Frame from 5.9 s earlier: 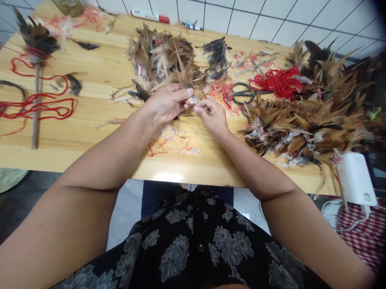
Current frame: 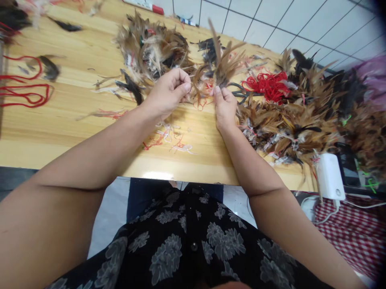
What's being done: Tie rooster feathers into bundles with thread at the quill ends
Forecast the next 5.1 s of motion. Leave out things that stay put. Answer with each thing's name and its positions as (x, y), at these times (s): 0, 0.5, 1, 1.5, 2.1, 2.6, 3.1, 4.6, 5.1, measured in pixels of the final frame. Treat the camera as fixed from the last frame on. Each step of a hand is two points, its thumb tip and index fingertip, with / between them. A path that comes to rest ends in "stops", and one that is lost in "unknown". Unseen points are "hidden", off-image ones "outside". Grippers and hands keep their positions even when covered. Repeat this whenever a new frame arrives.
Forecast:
small bundle of brown rooster feathers: (222, 71) (204, 78) (207, 76) (204, 78) (209, 77) (207, 76) (207, 78) (188, 78) (192, 83)
left hand: (199, 81)/(188, 88) (199, 98)/(190, 94) (203, 92)/(191, 96) (197, 99)/(189, 94) (199, 103)/(191, 97) (198, 104)/(203, 99) (208, 94)/(193, 94) (197, 94)/(186, 94) (201, 101)/(190, 100)
right hand: (216, 79)/(208, 97) (191, 89)/(196, 106) (195, 83)/(198, 102) (194, 85)/(197, 102) (199, 85)/(196, 99) (196, 84)/(197, 100) (198, 85)/(197, 102) (185, 92)/(191, 104) (181, 99)/(193, 110)

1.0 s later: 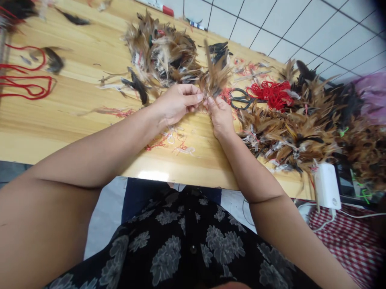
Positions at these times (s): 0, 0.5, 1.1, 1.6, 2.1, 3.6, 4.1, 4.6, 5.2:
small bundle of brown rooster feathers: (214, 80) (211, 83) (215, 82) (214, 80) (213, 82) (195, 81) (199, 87) (224, 74) (224, 75)
left hand: (209, 96)/(197, 99) (202, 102)/(195, 97) (204, 106)/(197, 100) (203, 107)/(209, 103) (214, 98)/(199, 98) (204, 97)/(192, 97) (207, 105)/(196, 103) (199, 87)/(191, 85) (200, 99)/(202, 99)
right hand: (202, 87)/(202, 105) (200, 89)/(201, 105) (205, 89)/(201, 101) (203, 87)/(202, 103) (204, 89)/(202, 105) (192, 95)/(196, 106) (187, 102)/(197, 113) (211, 84)/(213, 98) (211, 84)/(216, 96)

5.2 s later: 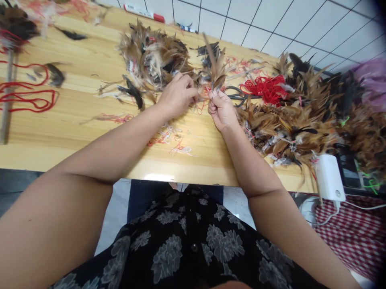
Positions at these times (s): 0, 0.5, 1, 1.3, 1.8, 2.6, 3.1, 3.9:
small bundle of brown rooster feathers: (216, 75) (213, 76) (208, 80) (205, 81) (204, 81) (200, 83) (198, 83) (193, 87)
left hand: (195, 99)/(196, 100) (179, 93)/(180, 88) (181, 121)/(173, 118) (173, 118)/(172, 116) (184, 99)/(185, 93) (195, 93)/(182, 91) (197, 98)/(188, 97) (198, 105)/(189, 103)
right hand: (204, 84)/(210, 96) (205, 84)/(208, 98) (199, 86)/(200, 101) (196, 90)/(203, 104) (194, 89)/(201, 106) (190, 91)/(199, 106) (186, 93)/(195, 107) (185, 105)/(193, 113)

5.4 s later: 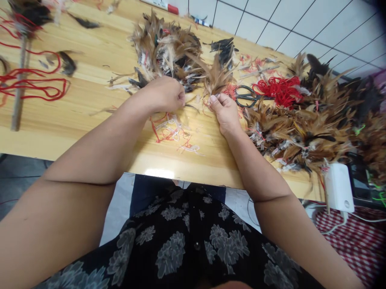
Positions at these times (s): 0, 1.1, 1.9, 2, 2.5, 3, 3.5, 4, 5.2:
small bundle of brown rooster feathers: (215, 80) (209, 83) (204, 87) (204, 85) (215, 83) (222, 76) (221, 76) (234, 77) hidden
left hand: (182, 106)/(180, 102) (212, 94)/(199, 92) (204, 106)/(196, 104) (202, 104)/(195, 104) (205, 101)/(202, 95) (207, 109)/(202, 102) (205, 104)/(202, 102) (194, 89)/(189, 87) (198, 95)/(197, 94)
right hand: (204, 89)/(209, 105) (191, 96)/(204, 109) (193, 107)/(203, 113) (192, 106)/(203, 113) (196, 92)/(204, 106) (205, 84)/(211, 99) (204, 83)/(209, 99) (214, 75)/(217, 93) unknown

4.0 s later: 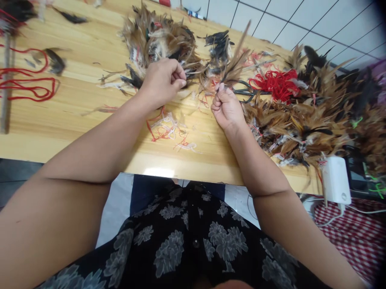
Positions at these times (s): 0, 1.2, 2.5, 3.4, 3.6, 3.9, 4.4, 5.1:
small bundle of brown rooster feathers: (230, 71) hidden (204, 78) (215, 74) (209, 78) (207, 78) (207, 78) (202, 80)
left hand: (189, 86)/(184, 83) (194, 92)/(193, 91) (205, 91)/(190, 91) (205, 78)/(186, 81) (212, 84)/(193, 88) (209, 85)/(193, 87) (209, 92)/(195, 94) (209, 102)/(196, 101)

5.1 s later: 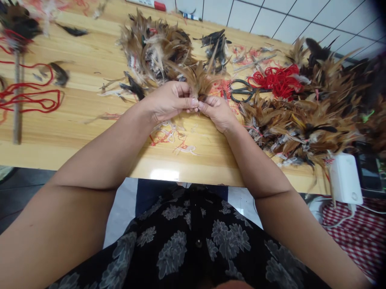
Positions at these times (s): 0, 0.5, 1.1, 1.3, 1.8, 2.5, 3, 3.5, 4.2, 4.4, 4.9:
small bundle of brown rooster feathers: (198, 83) (189, 74) (189, 74) (189, 73) (187, 73) (187, 73) (191, 75) (185, 70) (196, 80) stops
left hand: (205, 105)/(193, 104) (200, 87)/(190, 93) (200, 83)/(191, 92) (204, 84)/(191, 93) (203, 81)/(188, 92) (202, 84)/(191, 89) (205, 85)/(193, 93) (201, 84)/(185, 91) (207, 97)/(190, 101) (209, 100)/(192, 105) (208, 103)/(190, 99)
right hand: (181, 101)/(198, 109) (182, 98)/(195, 107) (188, 97)/(194, 104) (188, 99)/(194, 105) (188, 93)/(195, 103) (188, 95)/(197, 104) (183, 96)/(198, 104) (191, 89)/(195, 101) (185, 107)/(193, 111) (184, 106)/(192, 111) (180, 101)/(192, 110)

